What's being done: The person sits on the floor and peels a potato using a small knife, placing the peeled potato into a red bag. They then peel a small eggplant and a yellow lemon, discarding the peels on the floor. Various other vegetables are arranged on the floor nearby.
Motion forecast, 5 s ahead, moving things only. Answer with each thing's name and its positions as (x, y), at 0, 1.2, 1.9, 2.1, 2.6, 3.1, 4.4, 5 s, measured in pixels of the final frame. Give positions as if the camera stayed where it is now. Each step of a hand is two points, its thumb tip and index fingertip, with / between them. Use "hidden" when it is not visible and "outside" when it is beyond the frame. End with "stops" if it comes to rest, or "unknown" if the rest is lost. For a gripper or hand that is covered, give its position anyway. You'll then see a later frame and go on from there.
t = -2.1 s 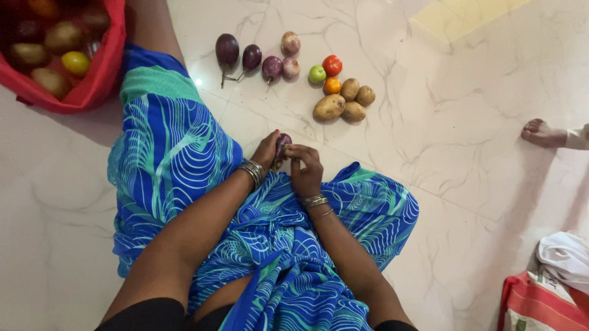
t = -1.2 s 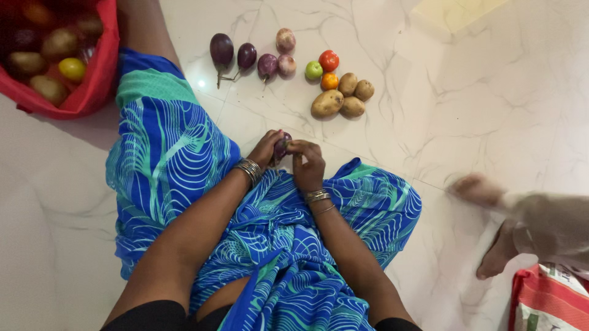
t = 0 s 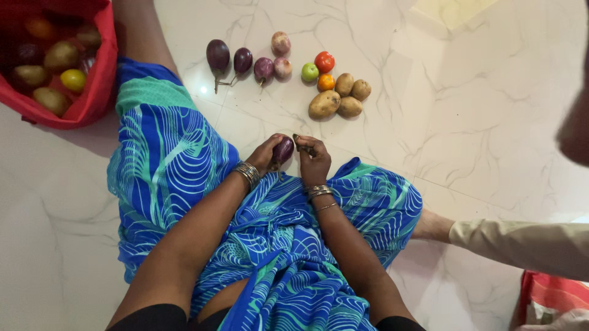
small purple eggplant: (283, 150) (279, 144) (279, 156) (275, 149) (281, 157) (271, 146) (275, 151) (269, 142)
small dark green knife: (304, 147) (283, 153) (299, 158) (285, 163) (303, 153) (279, 165) (296, 150) (274, 162)
left hand: (280, 136)/(289, 139) (273, 132)/(281, 140) (278, 143)/(286, 147) (272, 140)/(278, 142) (279, 145)/(287, 148) (264, 134)/(273, 136) (272, 140)/(285, 136) (264, 133)/(273, 132)
right hand: (300, 146)/(299, 142) (292, 159)/(287, 155) (299, 161)/(297, 156) (291, 169)/(287, 166) (300, 154)/(300, 150) (283, 169)/(279, 165) (296, 150)/(295, 146) (277, 166)/(273, 162)

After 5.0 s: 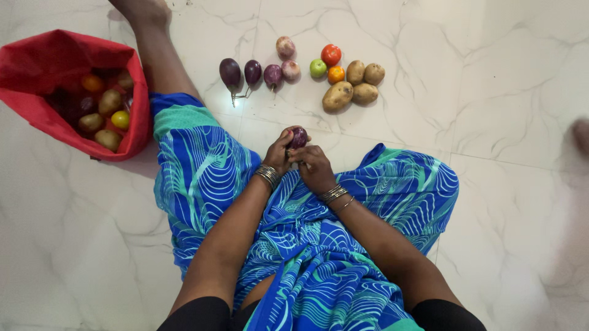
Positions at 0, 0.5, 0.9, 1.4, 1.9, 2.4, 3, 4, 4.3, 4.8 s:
small dark green knife: (296, 156) (325, 138) (302, 152) (321, 141) (305, 149) (318, 142) (308, 148) (306, 149) (298, 156) (319, 139)
left hand: (290, 132)/(300, 129) (299, 138)/(312, 129) (290, 132)/(299, 124) (298, 137)/(308, 129) (292, 134)/(295, 126) (294, 134)/(305, 128) (291, 133)/(294, 128) (288, 134)/(293, 126) (284, 134)/(289, 129) (296, 140)/(304, 131)
right hand: (301, 159)/(294, 156) (321, 139)/(323, 132) (304, 154)/(299, 150) (317, 141)/(317, 135) (306, 150)/(302, 145) (314, 143)/(314, 136) (304, 151)/(302, 144) (301, 152)/(299, 144) (296, 158)/(293, 151) (311, 141)/(313, 133)

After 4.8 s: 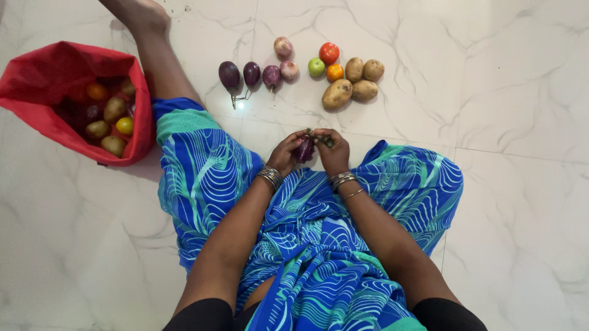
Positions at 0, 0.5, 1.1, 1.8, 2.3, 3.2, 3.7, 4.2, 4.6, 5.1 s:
small purple eggplant: (304, 148) (294, 139) (304, 148) (298, 147) (290, 142) (295, 144) (288, 146) (289, 145) (287, 141) (291, 148)
small dark green knife: (322, 138) (298, 154) (321, 138) (318, 139) (310, 145) (314, 138) (308, 140) (307, 143) (299, 148) (308, 141)
left hand: (299, 140)/(308, 131) (286, 131)/(294, 125) (298, 141)/(306, 129) (295, 139)/(298, 129) (290, 136)/(294, 129) (293, 137)/(298, 130) (288, 134)/(291, 131) (285, 134)/(294, 129) (281, 135)/(288, 126) (290, 138)/(292, 131)
right hand: (314, 141)/(316, 133) (298, 156)/(293, 150) (315, 141)/(316, 133) (312, 143)/(313, 134) (303, 149)/(303, 141) (308, 143)/(309, 134) (303, 146)/(303, 137) (300, 147)/(301, 139) (296, 153)/(295, 144) (303, 145)/(304, 136)

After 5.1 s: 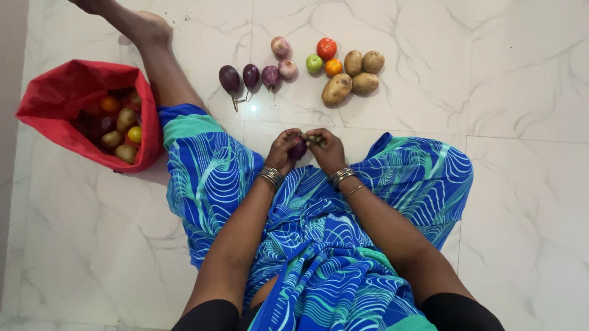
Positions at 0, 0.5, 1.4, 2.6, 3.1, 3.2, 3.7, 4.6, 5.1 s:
small purple eggplant: (297, 147) (291, 139) (290, 139) (291, 136) (299, 144) (298, 143) (287, 135) (289, 132) (294, 143)
small dark green knife: (313, 139) (301, 147) (296, 153) (295, 151) (315, 130) (314, 130) (294, 153) (302, 141) (312, 133)
left hand: (296, 137)/(298, 130) (282, 129)/(289, 126) (284, 129)/(287, 126) (287, 132)/(288, 123) (295, 138)/(297, 128) (296, 137)/(297, 127) (284, 128)/(285, 121) (285, 131)/(286, 121) (293, 137)/(295, 125)
right hand: (308, 143)/(309, 135) (298, 152)/(297, 143) (296, 158)/(292, 149) (294, 154)/(291, 146) (310, 134)/(312, 125) (310, 135)/(311, 126) (294, 155)/(290, 147) (297, 146)/(293, 137) (307, 136)/(305, 128)

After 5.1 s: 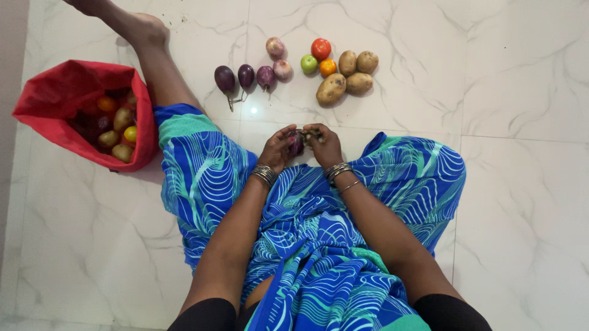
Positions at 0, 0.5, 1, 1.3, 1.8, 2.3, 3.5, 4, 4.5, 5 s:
small purple eggplant: (294, 143) (292, 138) (291, 138) (297, 142) (287, 133) (300, 143) (298, 140) (288, 134) (298, 143) (292, 136)
small dark green knife: (312, 133) (312, 133) (306, 136) (316, 129) (297, 145) (318, 131) (316, 128) (294, 148) (317, 129) (297, 146)
left hand: (293, 137)/(296, 126) (290, 133)/(294, 125) (287, 132)/(289, 123) (293, 138)/(300, 128) (282, 132)/(282, 120) (298, 142)/(302, 128) (297, 137)/(298, 127) (276, 126)/(285, 122) (296, 138)/(299, 129) (285, 130)/(287, 123)
right hand: (307, 136)/(305, 129) (306, 136)/(303, 129) (303, 139)/(300, 131) (313, 133)/(311, 125) (295, 150)/(292, 142) (314, 134)/(313, 126) (312, 133)/(311, 125) (293, 150)/(290, 144) (312, 133)/(311, 126) (296, 150)/(292, 143)

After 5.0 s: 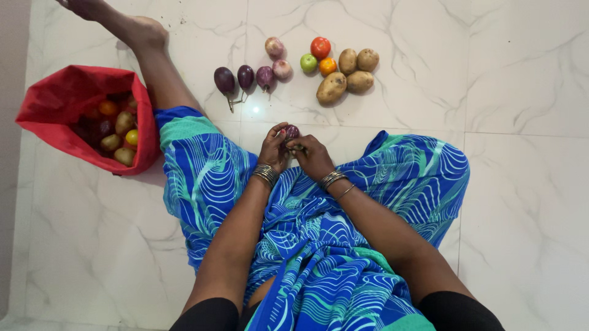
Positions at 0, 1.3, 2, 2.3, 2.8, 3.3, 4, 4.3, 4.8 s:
small dark green knife: (296, 147) (297, 145) (316, 132) (295, 146) (318, 129) (299, 147) (317, 128) (300, 144) (317, 132)
left hand: (284, 131)/(286, 123) (280, 129)/(286, 122) (295, 138)/(297, 125) (286, 134)/(288, 123) (294, 140)/(300, 125) (284, 132)/(284, 123) (291, 140)/(297, 125) (285, 134)/(283, 121) (294, 143)/(295, 127)
right hand: (295, 150)/(292, 144) (296, 148)/(292, 141) (310, 136)/(310, 128) (294, 150)/(292, 143) (312, 133)/(313, 125) (296, 148)/(293, 140) (311, 132)/(311, 123) (297, 147)/(293, 139) (312, 136)/(310, 127)

